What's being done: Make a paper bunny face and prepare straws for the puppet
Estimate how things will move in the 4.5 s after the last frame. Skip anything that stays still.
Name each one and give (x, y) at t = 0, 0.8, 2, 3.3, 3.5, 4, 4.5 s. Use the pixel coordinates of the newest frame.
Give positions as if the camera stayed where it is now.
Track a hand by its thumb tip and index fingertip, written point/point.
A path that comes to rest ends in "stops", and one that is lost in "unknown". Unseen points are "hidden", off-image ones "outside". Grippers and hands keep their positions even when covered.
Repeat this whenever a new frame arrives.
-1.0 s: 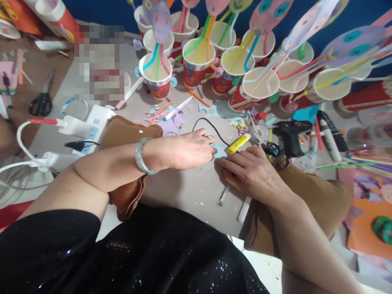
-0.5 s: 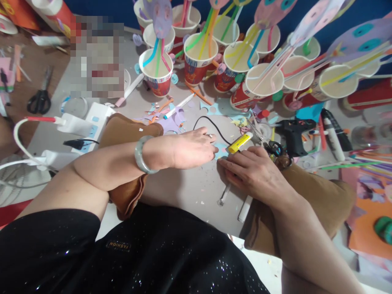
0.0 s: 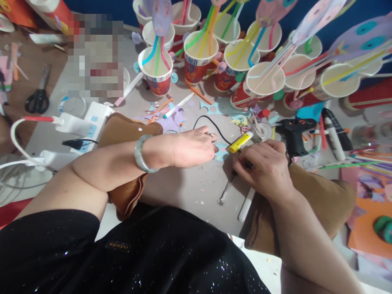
light blue paper bunny face: (220, 150) (222, 152) (221, 151) (228, 146) (234, 146) (242, 142) (246, 141)
left hand: (201, 154)/(198, 160) (200, 163)/(203, 165) (200, 161)/(203, 163) (222, 151)/(220, 150) (224, 151)/(216, 157) (236, 150)/(221, 153) (240, 153)/(234, 158)
right hand: (237, 156)/(240, 166) (227, 162)/(226, 168) (225, 163)/(231, 172) (238, 145)/(239, 147) (238, 147)/(240, 142) (229, 151)/(235, 151) (240, 150)/(241, 155)

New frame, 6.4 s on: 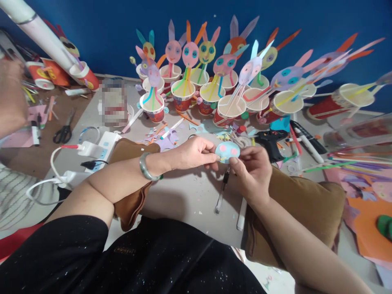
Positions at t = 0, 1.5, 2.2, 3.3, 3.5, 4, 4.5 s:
left hand: (221, 160)/(219, 164) (219, 158)/(216, 164) (216, 159)/(214, 164) (220, 164)/(223, 165) (222, 164)/(221, 164) (227, 165)/(221, 165) (224, 163)/(221, 163)
right hand: (228, 156)/(238, 157) (222, 163)/(220, 160) (221, 164)/(221, 161) (227, 159)/(233, 168) stops

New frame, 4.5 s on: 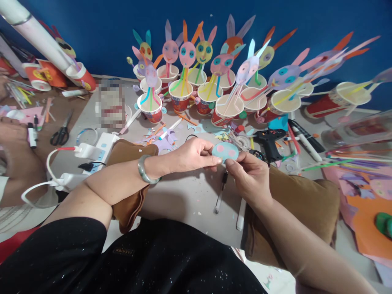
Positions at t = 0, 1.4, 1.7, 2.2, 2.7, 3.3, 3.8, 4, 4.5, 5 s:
light blue paper bunny face: (225, 151) (206, 164) stops
clear pen with black grip: (222, 189) (222, 189) (222, 189) (222, 189) (219, 201) (242, 184) (240, 191) (238, 192) stops
left hand: (223, 163)/(220, 163) (191, 191)/(192, 192) (195, 194)/(199, 185) (194, 195)/(201, 190) (198, 194)/(199, 191) (199, 197)/(204, 192) (197, 198)/(202, 193) (197, 198)/(202, 194) (199, 197)/(203, 190) (198, 199)/(203, 191)
right hand: (225, 159)/(232, 168) (213, 164)/(218, 172) (212, 164)/(219, 173) (225, 167)/(230, 171) (232, 187)/(226, 192) (225, 176)/(222, 173) (220, 179)/(221, 176) (219, 179)/(219, 178) stops

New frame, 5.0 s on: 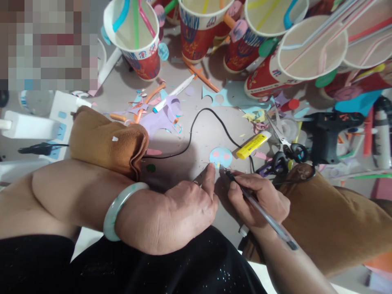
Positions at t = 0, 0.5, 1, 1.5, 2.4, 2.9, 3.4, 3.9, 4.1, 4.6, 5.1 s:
clear pen with black grip: (259, 208) (259, 208) (259, 209) (253, 207) (252, 207) (253, 210) (251, 206) (259, 211) (256, 210) stops

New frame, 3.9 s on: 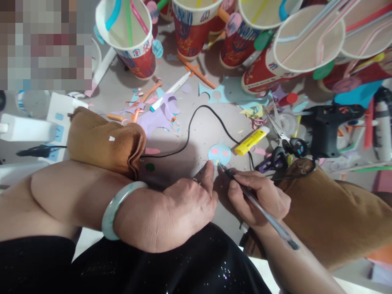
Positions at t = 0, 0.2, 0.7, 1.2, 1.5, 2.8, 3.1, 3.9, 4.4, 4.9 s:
light blue paper bunny face: (219, 154) (219, 154) (220, 154) (220, 155) (220, 154) (216, 165) stops
clear pen with black grip: (258, 207) (256, 206) (255, 204) (254, 204) (254, 204) hidden (265, 193) (252, 202) (247, 198) (247, 197)
left hand: (200, 195)/(212, 182) (200, 194)/(212, 181) (200, 194)/(208, 181) (197, 195)/(207, 183) (197, 194)/(209, 182) (200, 202)/(199, 193) (204, 203)/(205, 193) (202, 199)/(208, 185) stops

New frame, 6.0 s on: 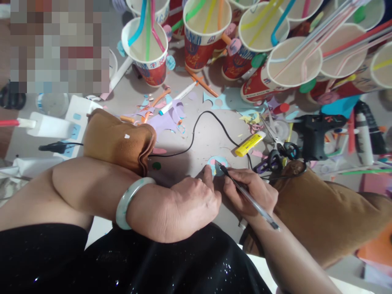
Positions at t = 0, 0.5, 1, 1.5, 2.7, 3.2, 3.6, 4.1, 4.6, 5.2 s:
clear pen with black grip: (248, 196) (251, 197) (263, 204) (256, 199) (258, 199) (260, 202) (261, 203) (259, 202) (262, 204) (266, 206)
right hand: (225, 176)/(225, 176) (226, 175)/(228, 176) (235, 178)/(237, 180) (232, 177)/(233, 179) (235, 175)/(238, 179) (236, 176)/(238, 180) (236, 176)/(238, 180) (236, 177)/(238, 181) (237, 178)/(238, 180) (241, 179)/(244, 183)

